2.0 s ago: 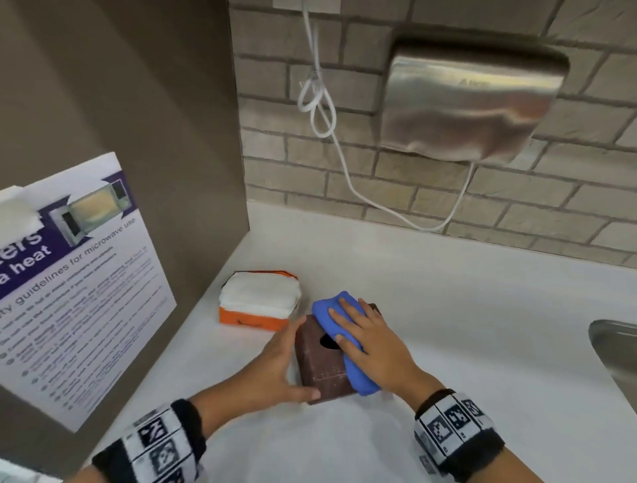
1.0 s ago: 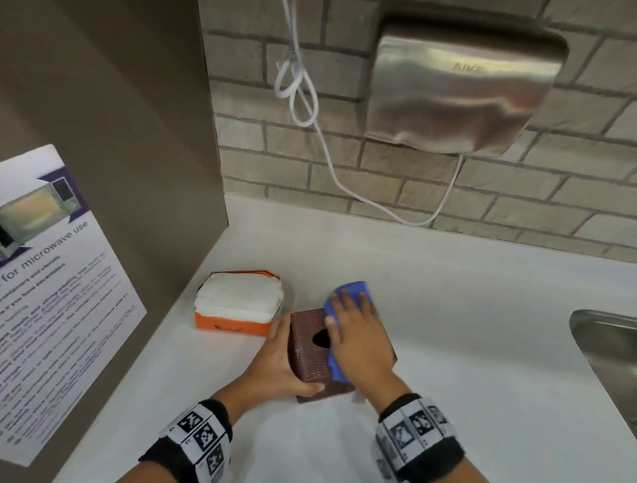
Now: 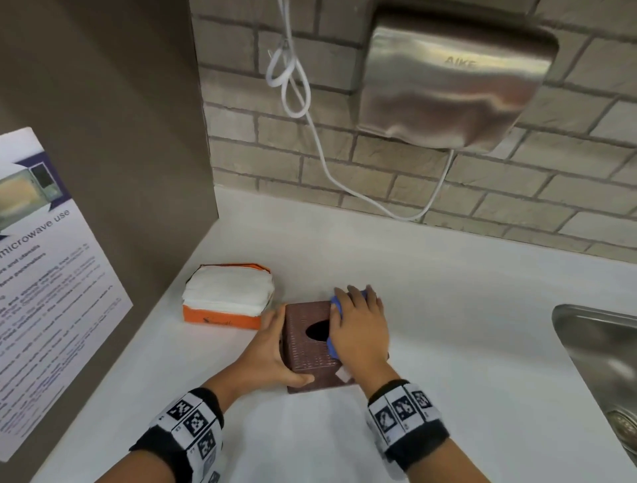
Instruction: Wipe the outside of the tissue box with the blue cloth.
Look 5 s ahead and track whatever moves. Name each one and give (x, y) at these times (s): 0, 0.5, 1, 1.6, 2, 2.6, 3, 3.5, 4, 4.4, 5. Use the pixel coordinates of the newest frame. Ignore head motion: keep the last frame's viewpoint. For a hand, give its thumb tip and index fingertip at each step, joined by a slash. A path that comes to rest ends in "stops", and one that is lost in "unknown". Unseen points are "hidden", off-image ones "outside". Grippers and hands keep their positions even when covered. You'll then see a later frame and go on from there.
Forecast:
brown woven tissue box: (325, 346) (331, 343) (350, 343) (349, 340) (338, 342) (350, 336) (324, 342) (332, 340) (341, 325) (331, 324) (336, 324)
blue cloth: (338, 325) (352, 317) (303, 317) (308, 307) (339, 304) (308, 304) (357, 305) (383, 340) (396, 342) (352, 302) (371, 301)
left hand: (316, 378)/(297, 300) (314, 378)/(300, 301) (313, 376)/(298, 300) (316, 362)/(299, 296) (316, 380)/(299, 299) (321, 372)/(304, 293) (312, 375)/(292, 296) (313, 374)/(294, 296) (328, 335)/(317, 294) (318, 366)/(310, 301) (320, 366)/(310, 299)
right hand: (337, 309)/(335, 302) (350, 311)/(354, 295) (294, 313)/(297, 304) (282, 327)/(287, 304) (308, 311)/(317, 302) (283, 323)/(288, 301) (331, 319)/(334, 304) (380, 311)/(375, 301) (388, 299)/(377, 312) (347, 303)/(340, 285) (359, 304)/(365, 282)

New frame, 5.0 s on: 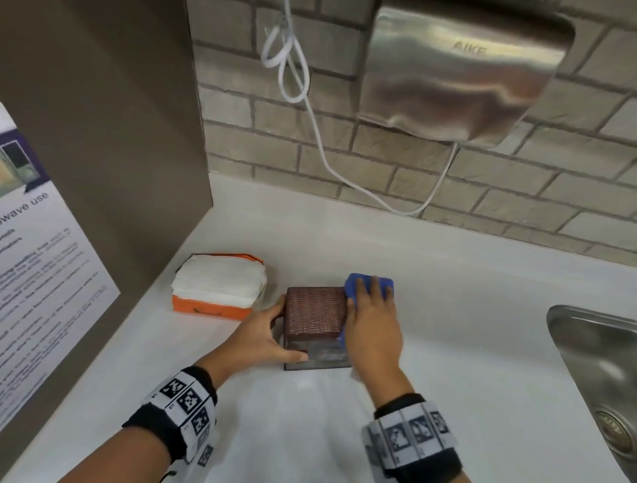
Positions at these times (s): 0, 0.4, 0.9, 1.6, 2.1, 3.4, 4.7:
brown woven tissue box: (328, 319) (327, 317) (334, 318) (327, 318) (328, 296) (323, 311) (351, 307)
flat brown tissue box lid: (323, 355) (326, 352) (308, 357) (330, 352) (341, 335) (314, 356) (302, 363)
blue cloth: (364, 297) (368, 296) (321, 296) (391, 329) (381, 386) (320, 273) (313, 280)
left hand: (310, 361)/(303, 292) (306, 359)/(303, 296) (306, 353)/(303, 299) (303, 364)/(295, 298) (311, 369)/(304, 321) (323, 333)/(313, 283) (318, 336)/(311, 286)
right hand: (352, 299)/(359, 277) (363, 295)/(365, 278) (312, 301)/(311, 286) (397, 299)/(382, 303) (383, 362)/(356, 329) (306, 291)/(302, 265) (299, 306)/(300, 287)

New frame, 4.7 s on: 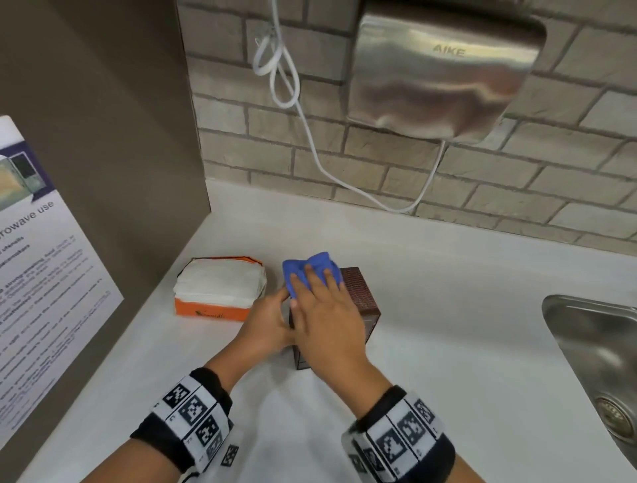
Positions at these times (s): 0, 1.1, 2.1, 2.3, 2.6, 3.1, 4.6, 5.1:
brown woven tissue box: (348, 302) (306, 282) (317, 316) (340, 314) (319, 313) (342, 308) (311, 291) (329, 317)
flat brown tissue box lid: (303, 359) (324, 317) (320, 352) (354, 346) (319, 348) (300, 354) (327, 321) (324, 362)
blue cloth: (311, 277) hidden (353, 310) (289, 296) (347, 292) (297, 287) (384, 375) (383, 380)
left hand: (318, 331)/(308, 284) (295, 319)/(283, 277) (307, 355)/(294, 291) (297, 333)/(293, 301) (305, 353)/(291, 288) (301, 349)/(289, 292) (297, 350)/(291, 308) (313, 355)/(296, 271)

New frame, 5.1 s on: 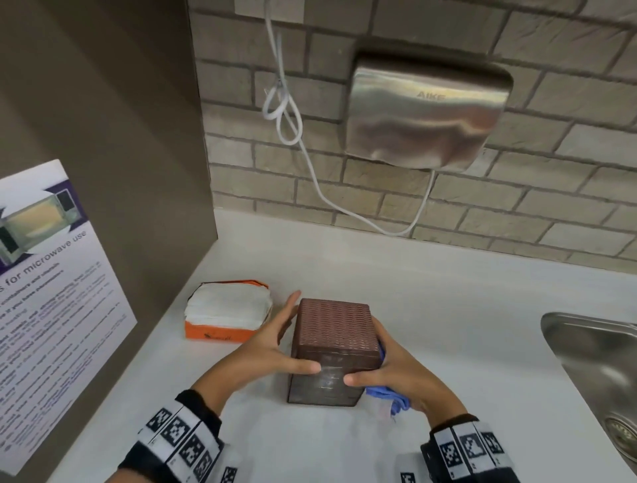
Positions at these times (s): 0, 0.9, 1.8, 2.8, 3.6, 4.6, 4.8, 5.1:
brown woven tissue box: (334, 335) (324, 327) (331, 327) (327, 326) (331, 323) (318, 357) (313, 357) (319, 359)
flat brown tissue box lid: (330, 378) (330, 371) (334, 367) (331, 368) (333, 323) (319, 331) stops
blue cloth: (388, 394) (342, 308) (355, 310) (367, 323) (389, 337) (366, 330) (337, 353) (358, 330)
left hand: (320, 371)/(302, 292) (336, 358)/(323, 301) (337, 359)/(308, 295) (328, 360)/(298, 296) (293, 303)/(305, 306) (291, 339)/(295, 344) (292, 338)/(298, 337) (291, 341)/(293, 334)
right hand: (345, 382)/(350, 314) (335, 292)/(341, 277) (356, 295)/(354, 278) (364, 288)/(350, 290) (398, 312)/(365, 311) (360, 317)/(351, 306) (328, 361)/(321, 338) (356, 325)/(352, 308)

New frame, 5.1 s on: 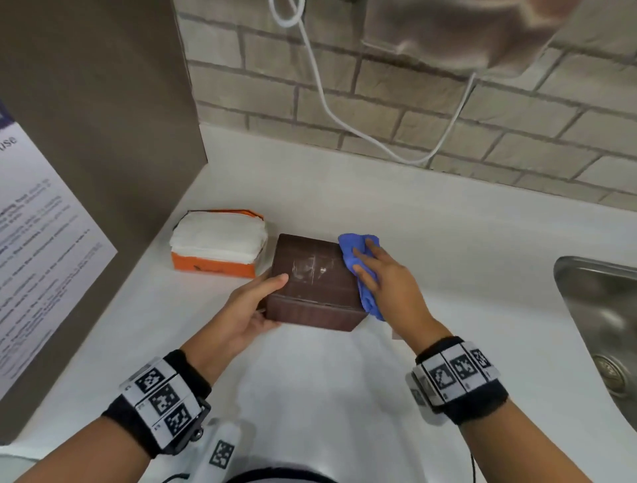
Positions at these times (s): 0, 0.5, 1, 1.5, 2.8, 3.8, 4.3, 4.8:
brown woven tissue box: (317, 297) (311, 302) (316, 298) (308, 301) (334, 298) (339, 296) (313, 291) (315, 291)
flat brown tissue box lid: (317, 272) (313, 276) (320, 274) (318, 272) (331, 275) (335, 269) (318, 267) (318, 265)
blue cloth: (361, 269) (334, 282) (348, 276) (277, 288) (258, 252) (287, 243) (350, 242) (343, 260)
left hand: (287, 278)/(290, 270) (288, 278)/(293, 273) (287, 282)/(293, 271) (287, 298)/(289, 273) (273, 283)/(288, 278) (276, 277)/(289, 270) stops
right hand: (359, 264)/(355, 245) (325, 280)/(322, 258) (353, 230)/(344, 237) (310, 284)/(292, 272) (266, 276)/(266, 243) (285, 269)/(288, 237) (347, 267)/(351, 228) (328, 304)/(336, 248)

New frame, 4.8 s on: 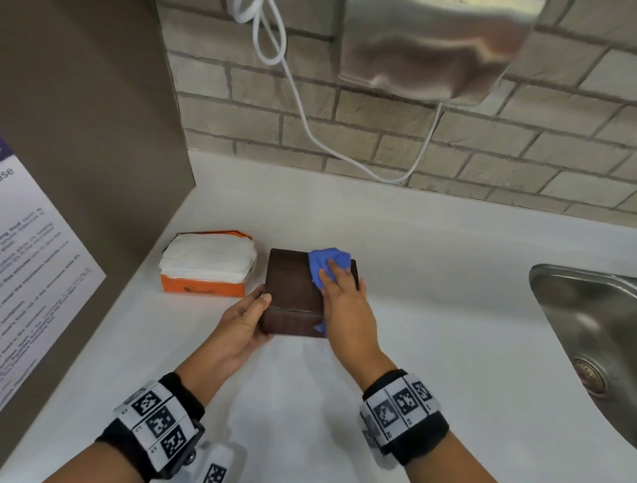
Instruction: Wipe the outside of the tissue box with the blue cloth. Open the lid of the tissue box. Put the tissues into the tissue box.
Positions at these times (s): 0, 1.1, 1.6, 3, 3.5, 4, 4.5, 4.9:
brown woven tissue box: (305, 307) (310, 302) (311, 300) (318, 301) (317, 285) (318, 288) (322, 283) (322, 283)
flat brown tissue box lid: (307, 282) (311, 280) (313, 278) (321, 262) (334, 372) (314, 393) (281, 396) (281, 396)
blue cloth: (328, 273) (415, 309) (386, 297) (369, 309) stops
left hand: (271, 295)/(276, 283) (269, 295)/(273, 284) (270, 291)/(274, 285) (296, 318)/(281, 245) (294, 312)/(277, 247) (296, 316)/(287, 253) (198, 248)/(201, 246) (190, 270)/(180, 249)
right hand: (318, 319)/(324, 265) (418, 282)/(405, 285) (359, 335)/(369, 305) (336, 305)/(337, 227) (357, 339)/(366, 342) (338, 362)/(336, 374) (217, 269)/(219, 252) (219, 251)/(240, 254)

